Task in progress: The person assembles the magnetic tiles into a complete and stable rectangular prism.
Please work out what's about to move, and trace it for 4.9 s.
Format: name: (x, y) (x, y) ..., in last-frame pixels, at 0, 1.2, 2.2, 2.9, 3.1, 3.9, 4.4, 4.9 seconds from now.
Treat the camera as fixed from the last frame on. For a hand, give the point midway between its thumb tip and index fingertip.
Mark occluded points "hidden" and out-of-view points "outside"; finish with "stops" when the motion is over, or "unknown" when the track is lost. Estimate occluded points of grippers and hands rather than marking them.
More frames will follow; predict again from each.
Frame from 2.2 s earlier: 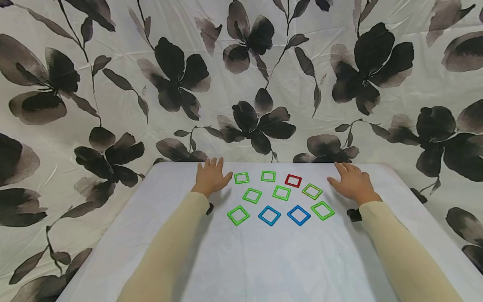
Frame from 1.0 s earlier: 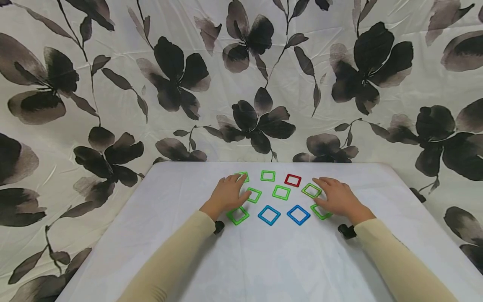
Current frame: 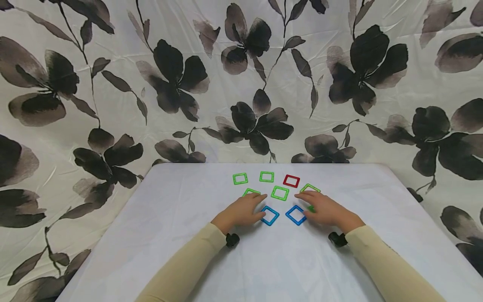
blue square magnetic tile: (297, 215) (295, 216) (291, 216) (286, 216) stops
left hand: (259, 203) (267, 216) (268, 217) (268, 217) (268, 217) (267, 216) (260, 214) (246, 209)
right hand: (291, 203) (287, 214) (279, 215) (274, 215) stops

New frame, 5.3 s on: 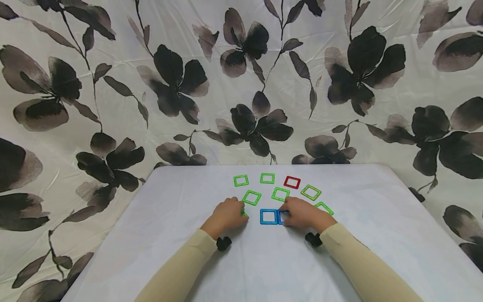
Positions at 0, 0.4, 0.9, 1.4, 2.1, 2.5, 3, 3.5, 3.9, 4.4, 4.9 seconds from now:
green square magnetic tile: (239, 216) (240, 217) (240, 217) (240, 215) (244, 212) (247, 213) (250, 213) (254, 213) stops
left hand: (238, 214) (238, 215) (236, 217) (236, 212) (242, 208) (245, 207) (247, 207) (251, 207) stops

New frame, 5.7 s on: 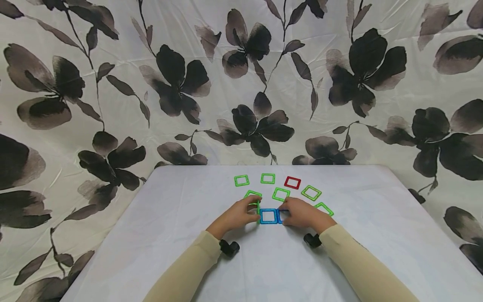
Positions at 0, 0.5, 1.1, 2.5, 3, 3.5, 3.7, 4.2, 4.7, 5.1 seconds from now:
green square magnetic tile: (322, 211) (322, 211) hidden (318, 212) (317, 213) (316, 211) (315, 210) (317, 206) (306, 211) (296, 213)
right hand: (272, 216) (277, 214) (291, 212) (306, 214) (306, 215) (305, 212) (305, 210) (306, 207) (297, 206) (288, 207)

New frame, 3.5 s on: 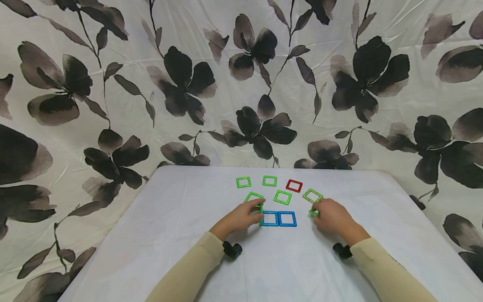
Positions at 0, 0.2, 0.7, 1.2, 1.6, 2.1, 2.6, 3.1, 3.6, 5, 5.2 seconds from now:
green square magnetic tile: (318, 214) (316, 212) (318, 208) (308, 213) (298, 215) (289, 218) (282, 222) (275, 222) (272, 221) stops
right hand: (306, 215) (306, 212) (307, 209) (299, 208) (290, 209) (282, 213) (274, 216) (267, 216) (265, 216) stops

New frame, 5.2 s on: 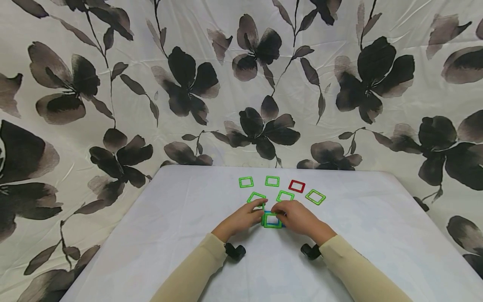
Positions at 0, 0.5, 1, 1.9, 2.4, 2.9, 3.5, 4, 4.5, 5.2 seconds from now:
green square magnetic tile: (285, 198) (285, 198) (285, 198) (285, 198) (285, 198) (287, 200) (289, 201) (293, 203) (295, 204) (294, 211)
right hand: (266, 214) (270, 207) (274, 204) (274, 202) (273, 204) (276, 204) (280, 205) (284, 203) stops

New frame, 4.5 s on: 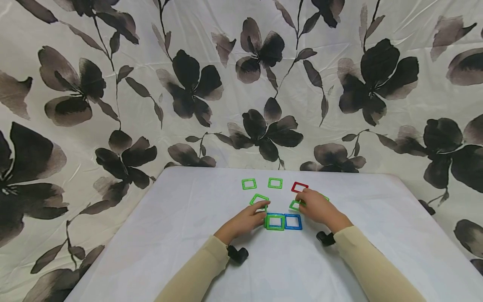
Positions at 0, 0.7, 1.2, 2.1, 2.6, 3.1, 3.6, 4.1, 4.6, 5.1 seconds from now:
blue square magnetic tile: (293, 221) (293, 221) (293, 221) (293, 221) (293, 221) (293, 221) (294, 222) (292, 225) (288, 226) (282, 228)
green square magnetic tile: (266, 216) (266, 216) (267, 216) (266, 216) (266, 216) (266, 216) (268, 213) (269, 208) (272, 205) (275, 203)
green square magnetic tile: (275, 222) (275, 222) (275, 222) (275, 222) (275, 222) (275, 222) (276, 220) (275, 217) (272, 214) (270, 213)
green square magnetic tile: (298, 206) (297, 213) (296, 221) (295, 223) (294, 223) (294, 223) (293, 224) (291, 226) (284, 227) (275, 227)
left hand: (261, 206) (261, 206) (261, 205) (261, 205) (261, 206) (261, 206) (262, 202) (261, 198) (262, 195) (263, 193)
right hand: (289, 205) (288, 208) (287, 215) (285, 217) (283, 218) (284, 217) (283, 217) (280, 219) (275, 218) (268, 218)

